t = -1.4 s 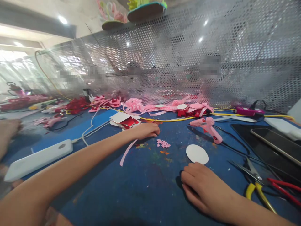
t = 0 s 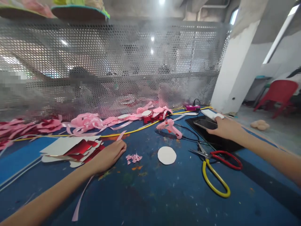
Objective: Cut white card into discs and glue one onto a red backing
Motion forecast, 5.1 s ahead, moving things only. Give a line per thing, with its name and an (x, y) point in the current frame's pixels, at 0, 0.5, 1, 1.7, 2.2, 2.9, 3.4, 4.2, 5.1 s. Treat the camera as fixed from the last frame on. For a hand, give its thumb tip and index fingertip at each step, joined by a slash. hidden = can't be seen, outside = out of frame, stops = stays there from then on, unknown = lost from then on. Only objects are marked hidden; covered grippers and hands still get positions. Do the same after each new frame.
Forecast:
black smartphone: (207, 124) (179, 114) (178, 118) stops
left hand: (125, 149)/(124, 153) (118, 146)/(118, 149) (122, 148)/(120, 151) (123, 148)/(122, 151) (130, 159)/(133, 152) (144, 160)/(148, 151) (141, 157)/(148, 152) (141, 155)/(145, 156) (143, 159)/(142, 161)
right hand: (207, 129)/(215, 122) (177, 116)/(186, 109) (180, 114)/(181, 113) (201, 117)/(201, 116) (201, 115)/(201, 117) (231, 136)/(235, 134) (231, 137)/(235, 134) (229, 135)/(226, 138) (216, 126)/(211, 126)

